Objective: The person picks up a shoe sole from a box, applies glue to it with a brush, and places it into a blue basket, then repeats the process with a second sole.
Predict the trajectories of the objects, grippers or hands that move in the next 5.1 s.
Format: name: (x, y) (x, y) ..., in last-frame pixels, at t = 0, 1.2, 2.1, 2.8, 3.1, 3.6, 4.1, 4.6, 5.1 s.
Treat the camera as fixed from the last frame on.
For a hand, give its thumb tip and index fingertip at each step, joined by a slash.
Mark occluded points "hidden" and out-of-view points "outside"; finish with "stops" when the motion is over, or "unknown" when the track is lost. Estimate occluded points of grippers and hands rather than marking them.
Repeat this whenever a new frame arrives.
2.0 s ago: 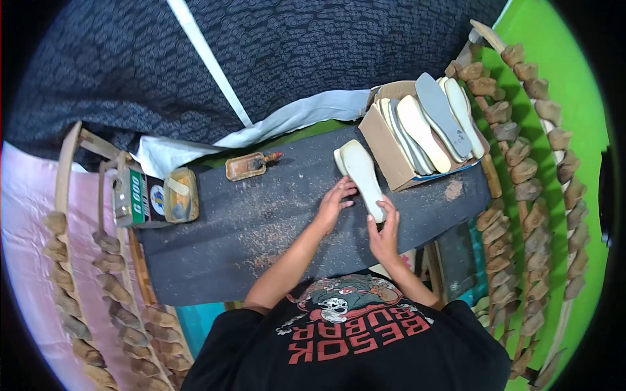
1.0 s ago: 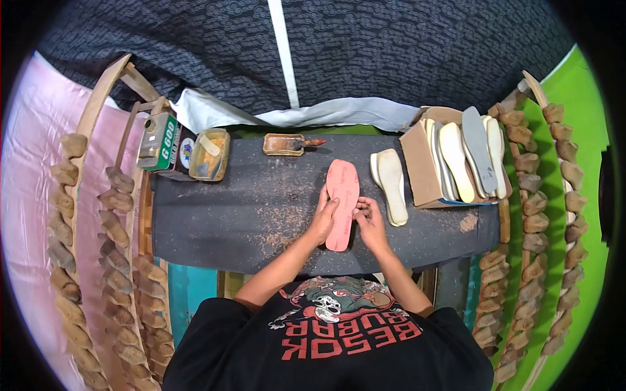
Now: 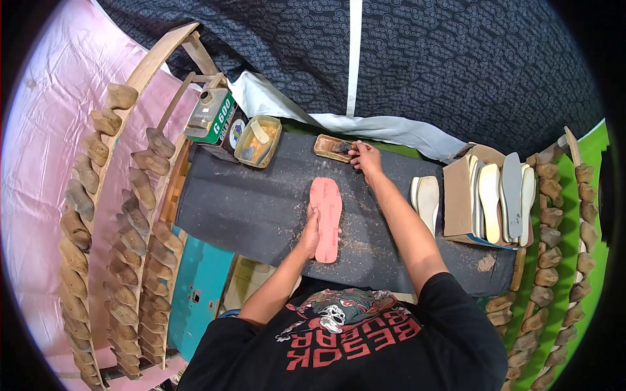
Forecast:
pink and white shoe sole: (327, 219) (344, 204) (341, 202) (346, 200) stops
glue brush with red-orange handle: (352, 148) (380, 167) (382, 168) (366, 174) (373, 163) (356, 177) (351, 181) (362, 169) (382, 159)
left hand: (315, 207)/(325, 203) (332, 195)/(353, 200) (329, 188)/(352, 199) (334, 189)/(352, 190) (334, 191)/(354, 192) (333, 192)/(354, 197) stops
right hand: (358, 140)/(352, 144) (398, 163)/(388, 165) (394, 163)/(389, 165) (384, 166)/(380, 169) (380, 161)/(384, 159) (364, 170)/(369, 168) (360, 171)/(366, 170) (370, 161)/(375, 161) (395, 150)/(398, 152)

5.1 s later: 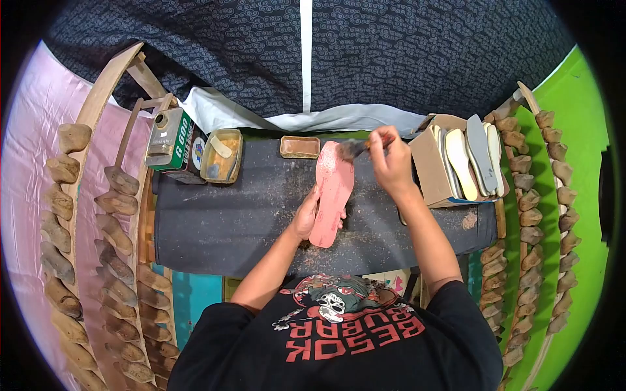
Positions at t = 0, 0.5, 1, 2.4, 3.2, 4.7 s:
pink and white shoe sole: (331, 195) (327, 193) (319, 192) (289, 199) (311, 189) (317, 187)
glue brush with red-orange handle: (361, 147) (360, 151) (354, 155) (323, 143) (354, 162) (352, 155)
left hand: (315, 188)/(339, 188) (309, 185)/(336, 187) (302, 185)/(329, 187) (271, 197)/(296, 191) (294, 183)/(322, 182) (301, 183)/(330, 183)
right hand: (373, 135)/(375, 137) (373, 139)/(374, 140) (369, 139)/(368, 143) (327, 135)/(330, 141) (369, 147)/(366, 152) (370, 143)/(368, 146)

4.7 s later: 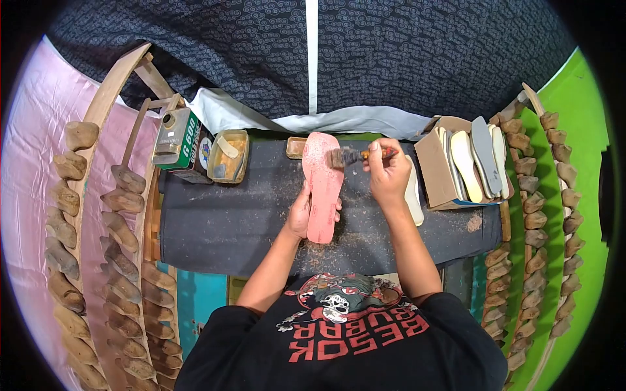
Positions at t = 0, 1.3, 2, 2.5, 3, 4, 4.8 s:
pink and white shoe sole: (323, 188) (330, 188) (326, 192) (338, 193) (340, 195) (287, 195) (309, 181)
glue brush with red-orange handle: (357, 155) (349, 163) (365, 170) (361, 163) (362, 156) (325, 146) (349, 155)
left hand: (307, 183)/(335, 184) (310, 180)/(341, 182) (309, 183)/(340, 188) (320, 186)/(350, 195) (322, 187)/(351, 196) (269, 191)/(292, 181) (292, 175)/(321, 174)
right hand: (375, 144)/(373, 146) (364, 153)/(363, 154) (384, 162)/(381, 163) (379, 158)/(378, 156) (376, 151)/(376, 151) (325, 145)/(332, 145) (369, 146)/(368, 145)

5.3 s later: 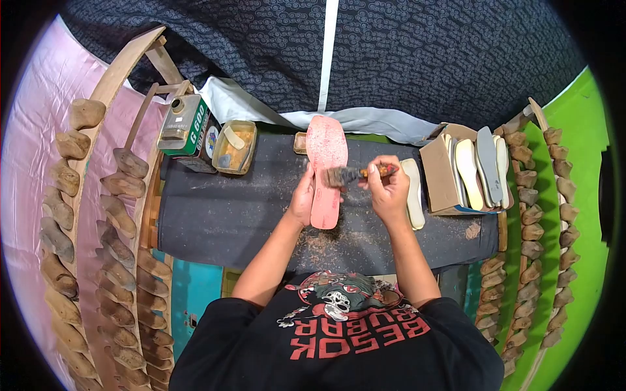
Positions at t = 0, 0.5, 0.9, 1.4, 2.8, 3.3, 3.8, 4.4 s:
pink and white shoe sole: (326, 172) (333, 176) (338, 179) (336, 177) (336, 175) (337, 173) stops
glue brush with red-orange handle: (357, 173) (363, 164) (370, 167) (381, 163) (383, 160) (369, 165) (369, 161) (376, 175)
left hand: (309, 164)/(337, 165) (316, 166)/(345, 167) (320, 169)/(348, 172) (318, 169)/(345, 167) (317, 167)/(344, 165) (318, 165)/(346, 163) (319, 165)/(345, 162) (314, 162)/(339, 157)
right hand: (370, 168)/(371, 165) (377, 160)/(379, 158) (382, 163)/(383, 162) (396, 158)/(398, 156) (398, 156)/(399, 156) (387, 157)/(388, 156) (381, 156)/(384, 154) (390, 170)/(391, 169)

